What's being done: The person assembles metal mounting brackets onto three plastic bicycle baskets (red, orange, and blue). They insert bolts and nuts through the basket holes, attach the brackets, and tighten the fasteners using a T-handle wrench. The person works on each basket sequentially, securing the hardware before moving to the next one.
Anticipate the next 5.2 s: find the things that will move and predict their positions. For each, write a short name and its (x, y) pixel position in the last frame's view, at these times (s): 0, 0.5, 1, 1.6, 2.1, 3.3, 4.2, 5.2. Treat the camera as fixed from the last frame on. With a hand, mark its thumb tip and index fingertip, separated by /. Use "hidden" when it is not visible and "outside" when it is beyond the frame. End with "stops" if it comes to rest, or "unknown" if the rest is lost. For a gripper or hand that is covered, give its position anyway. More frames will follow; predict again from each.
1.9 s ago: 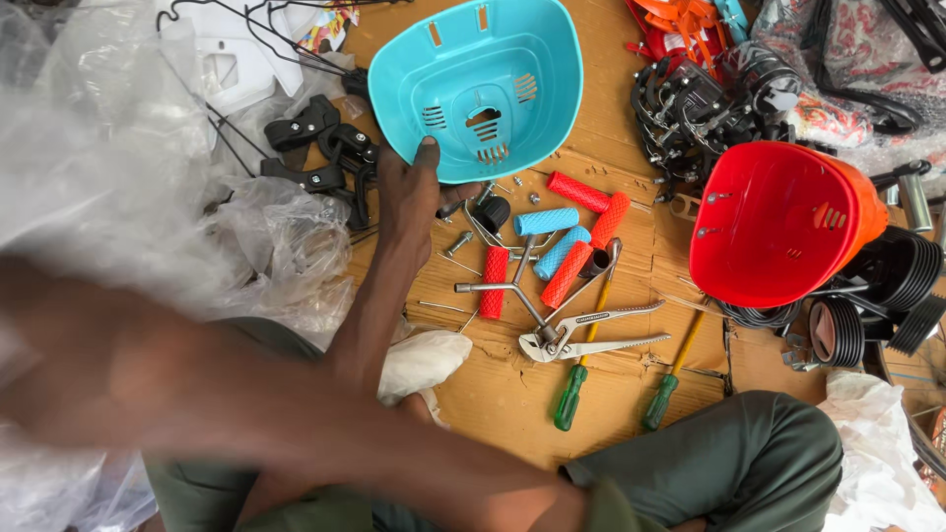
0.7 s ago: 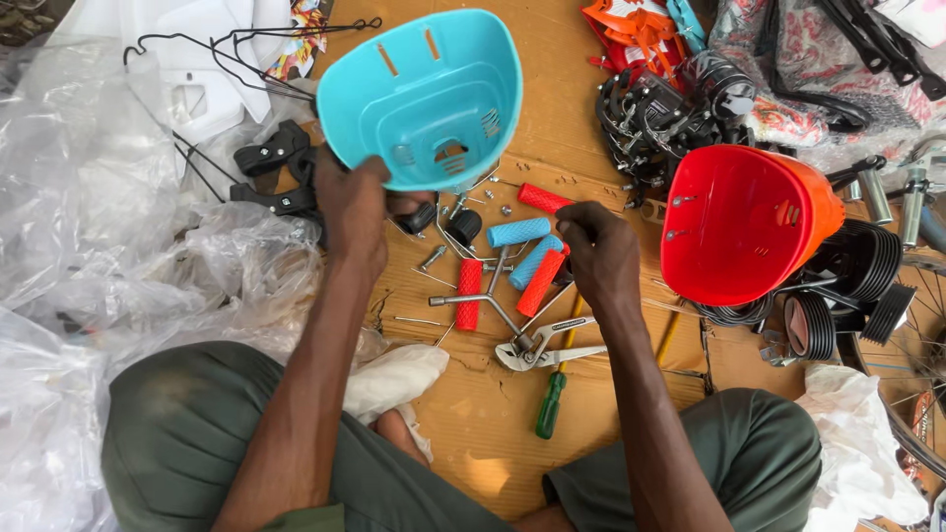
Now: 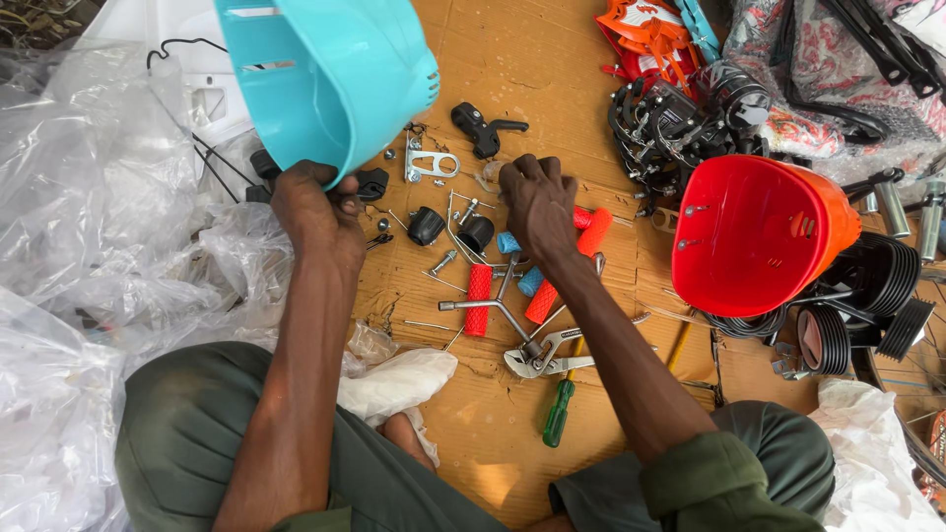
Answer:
blue plastic bicycle basket: (333, 77) (352, 79) (330, 81) (425, 103) (423, 104) stops
metal mounting bracket with ring: (430, 163) (430, 163) (418, 145) (488, 218) (497, 220) hidden (496, 239) (496, 239)
left hand: (320, 165)/(321, 157) (327, 168)/(335, 159) (315, 166)/(338, 152) (380, 176)/(394, 176) (405, 189)/(424, 195) (480, 169)/(481, 168) (502, 201)/(499, 196) (478, 200)/(480, 228)
right hand: (509, 192)/(509, 189) (465, 231)/(477, 234) (437, 180)/(405, 156) (503, 204)/(492, 195) (516, 212)/(523, 208) (505, 214)/(502, 200) (524, 194)/(515, 202) (500, 219)/(487, 201)

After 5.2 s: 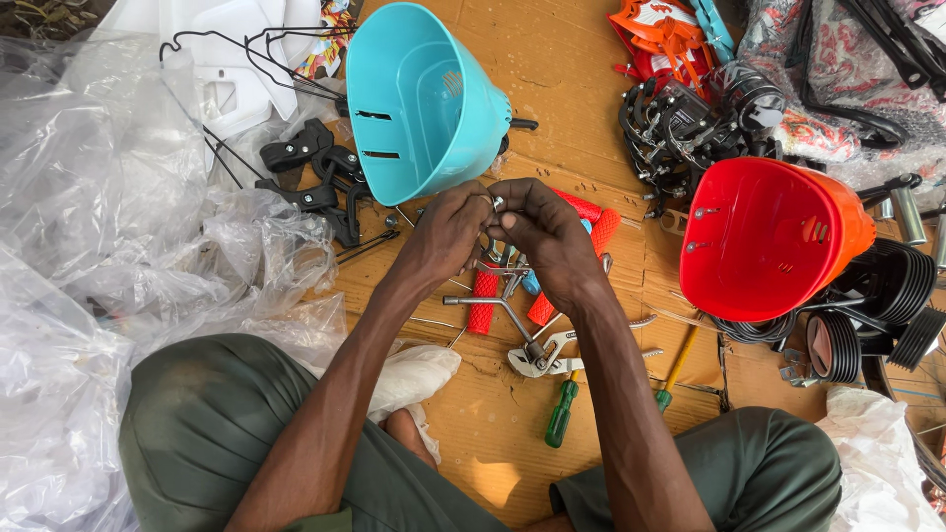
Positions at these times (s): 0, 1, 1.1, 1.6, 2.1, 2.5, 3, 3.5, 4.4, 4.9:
blue plastic bicycle basket: (426, 103) (429, 105) (435, 134) (463, 153) (453, 155) (452, 146) (430, 109) (436, 117) (437, 115) (412, 125)
metal mounting bracket with ring: (499, 236) (499, 236) (499, 236) hidden hidden hidden hidden (617, 156) (500, 157) (491, 183)
small silver bolt: (494, 204) (374, 102) (397, 102) (479, 203) (487, 218) (484, 197) (478, 165) (472, 128) (474, 129) (476, 148)
left hand: (482, 197)/(483, 224) (367, 100)/(385, 118) (389, 110)/(402, 124) (473, 195)/(468, 197) (476, 221)/(477, 214) (479, 243)/(481, 214) (436, 138)/(437, 116) (469, 143)/(466, 132) (469, 144)/(469, 138) (463, 167)/(465, 141)
right hand: (504, 216)/(491, 197) (447, 167)/(501, 140) (506, 154)/(521, 125) (527, 187)/(525, 208) (532, 172)/(535, 192) (529, 158)/(532, 182) (506, 208)/(506, 182) (599, 169)/(605, 161) (495, 162)/(502, 167) (486, 218)/(491, 190)

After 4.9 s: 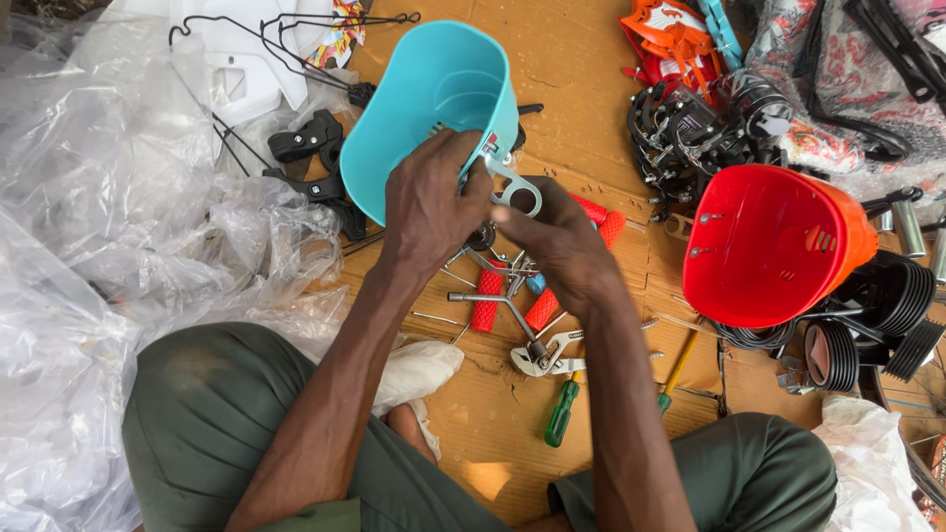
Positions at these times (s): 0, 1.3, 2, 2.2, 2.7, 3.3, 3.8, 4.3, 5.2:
blue plastic bicycle basket: (430, 118) (409, 115) (403, 112) (404, 115) (405, 113) (408, 111) (414, 91) (404, 103) (436, 124)
metal mounting bracket with ring: (507, 180) (487, 163) (490, 168) (484, 156) (488, 157) (479, 141) (441, 115) (460, 134) (526, 207)
small silver bolt: (491, 145) (490, 147) (493, 148) (493, 148) (491, 149) (488, 141) (432, 74) (454, 95) hidden
small silver bolt: hidden hidden hidden hidden hidden hidden (530, 222) (530, 222) (549, 196)
small silver nut: hidden (491, 147) (490, 148) (489, 148) (489, 149) (487, 141) (429, 74) (453, 95) hidden
left hand: (477, 163)/(481, 138) (484, 161)/(481, 140) (485, 162)/(482, 141) (486, 160)/(481, 143) (482, 163)/(479, 142) (476, 166)/(480, 141) (424, 101)/(401, 86) (447, 117)/(430, 133) (514, 209)/(530, 185)
right hand: (498, 215)/(503, 188) (497, 158)/(501, 150) (524, 143)/(526, 131) (496, 164)/(504, 153) (494, 162)/(506, 148) (492, 150)/(499, 140) (567, 127)/(550, 138) (553, 218)/(546, 204) (561, 203)/(556, 191)

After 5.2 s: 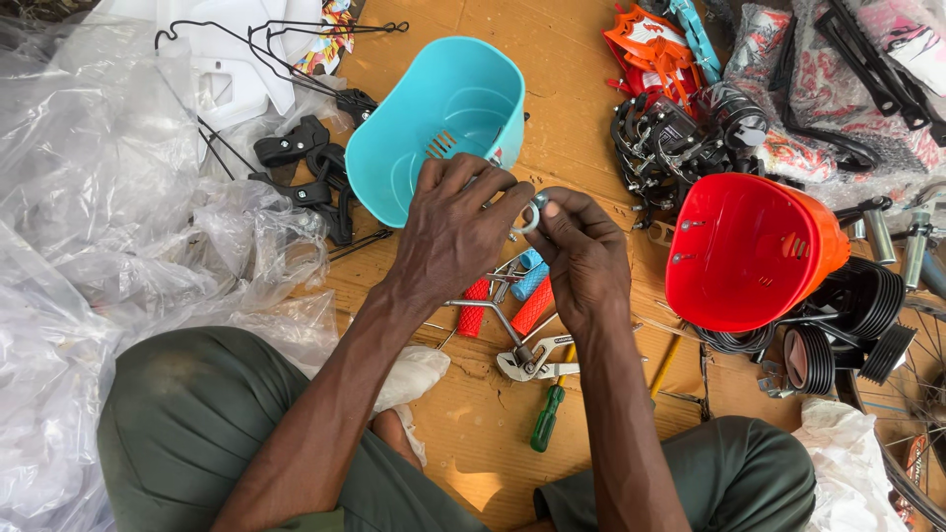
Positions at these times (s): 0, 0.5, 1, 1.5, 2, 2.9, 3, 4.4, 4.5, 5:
blue plastic bicycle basket: (436, 127) (533, 175) (533, 175) (533, 175) (533, 175) (533, 175) (533, 175) (430, 126) (427, 130) (420, 130)
metal mounting bracket with ring: (520, 211) (510, 275) (510, 275) (510, 275) (510, 275) (510, 275) (510, 275) (456, 155) (456, 158) (436, 156)
small silver bolt: hidden hidden hidden hidden hidden (522, 239) (522, 239) (474, 133) (475, 135) (457, 132)
small silver bolt: (541, 201) (532, 198) (499, 171) (486, 168) (487, 163) hidden hidden (423, 136) (423, 137) (411, 138)
left hand: (507, 213)/(523, 190) (523, 199)/(516, 191) (488, 165)/(478, 183) (481, 163)/(468, 178) (481, 163)/(467, 176) (442, 146)/(435, 170) (440, 145)/(434, 168) (416, 131)/(410, 138) (415, 131)/(409, 137) (401, 127)/(400, 136)
right hand: (552, 208)/(547, 197) (536, 201)/(545, 194) (523, 169)/(516, 162) (487, 189)/(479, 160) (504, 164)/(483, 162) (582, 233)/(583, 245) (560, 248)/(561, 256) (482, 161)/(500, 190) (482, 162)/(500, 188) (468, 159)/(485, 183)

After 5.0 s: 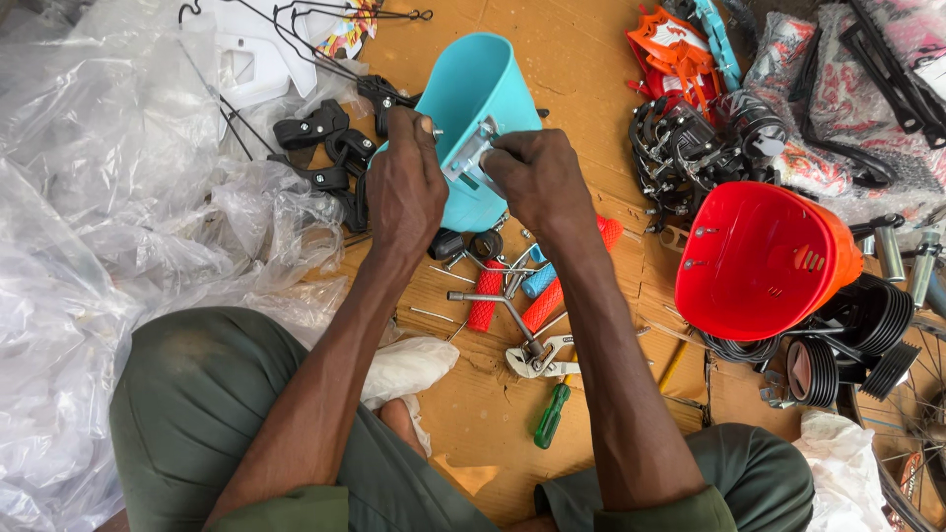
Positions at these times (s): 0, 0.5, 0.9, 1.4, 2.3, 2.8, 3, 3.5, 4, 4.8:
blue plastic bicycle basket: (469, 127) (459, 127) (451, 128) (452, 127) (457, 129) (464, 124) (449, 116) (441, 132) (446, 137) (463, 84)
metal mounting bracket with ring: (471, 154) (464, 153) (461, 152) (459, 154) (461, 154) (466, 152) (473, 134) (463, 118) (477, 126) (481, 127)
small silver bolt: (483, 130) (480, 126) (480, 126) (476, 128) (475, 130) (473, 128) (461, 102) (436, 110) (449, 118) (456, 120)
small silver bolt: (436, 133) (433, 135) hidden hidden hidden hidden (454, 162) (463, 161) (478, 169) hidden
small silver nut: (483, 130) (480, 126) (480, 126) (476, 128) (475, 130) (473, 128) (461, 102) (436, 110) (449, 118) (456, 120)
left hand: (427, 122)/(425, 131) (424, 123)/(421, 132) (439, 153)/(447, 168) (443, 153)/(452, 173) (458, 140)/(429, 181) (465, 137)/(458, 137) (469, 115)/(460, 109) (455, 131)/(437, 115) (467, 140)/(453, 112) (479, 141)/(454, 89)
right hand: (493, 158)/(508, 183) (487, 154)/(493, 164) (485, 156)/(485, 157) (481, 158)/(483, 160) (480, 159)/(484, 159) (477, 156)/(486, 162) (500, 107)/(502, 133) (547, 166)/(548, 151) (498, 177)/(504, 163) (493, 169)/(499, 157)

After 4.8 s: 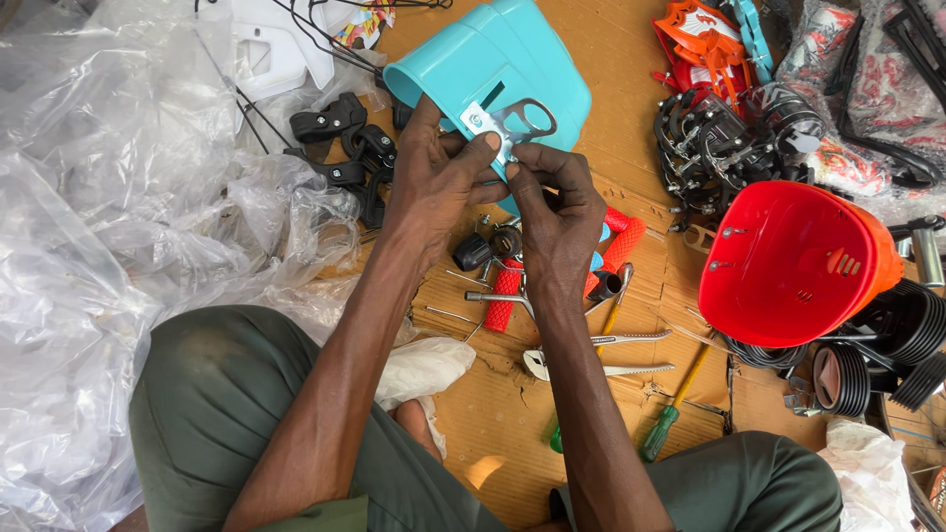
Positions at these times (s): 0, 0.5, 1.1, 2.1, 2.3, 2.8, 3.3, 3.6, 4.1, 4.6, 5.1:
blue plastic bicycle basket: (491, 86) (495, 84) (489, 81) (483, 96) (485, 95) (488, 98) (492, 95) (496, 145) (508, 143) (508, 138) (513, 128)
metal mounting bracket with ring: (504, 129) (503, 128) (496, 128) (510, 145) (511, 145) (507, 149) (512, 149) (531, 160) (509, 171) (503, 168) (508, 153)
small silver bolt: (475, 118) (475, 118) (465, 120) (479, 137) (481, 135) (478, 136) (485, 135) (510, 136) (505, 145) (500, 139) (505, 125)
small silver bolt: hidden hidden (505, 154) (504, 162) (504, 164) (504, 167) (512, 179) (517, 187) (500, 195) (490, 191) hidden
small silver nut: (513, 160) (510, 158) (506, 155) (505, 162) (505, 164) (505, 167) (513, 180) (518, 187) (501, 195) (491, 191) hidden
small silver nut: (475, 118) (475, 118) (465, 120) (479, 137) (481, 135) (478, 136) (485, 135) (510, 136) (505, 145) (500, 139) (505, 125)
left hand: (497, 141)/(473, 87) (496, 140)/(473, 89) (488, 136)/(465, 91) (497, 155)/(476, 98) (498, 158)/(480, 101) (497, 158)/(478, 102) (499, 159)/(484, 108) (513, 150)/(516, 139) (492, 156)/(504, 146) (488, 151)/(499, 146) (502, 161)/(512, 139)
right hand: (511, 169)/(517, 158) (505, 163)/(525, 169) (498, 175)/(517, 170) (502, 174)/(515, 187) (504, 182)/(515, 179) (505, 185)/(517, 175) (511, 179)/(523, 173) (554, 150)/(559, 170) (522, 159)/(518, 183) (522, 148)/(511, 178) (526, 141)/(507, 167)

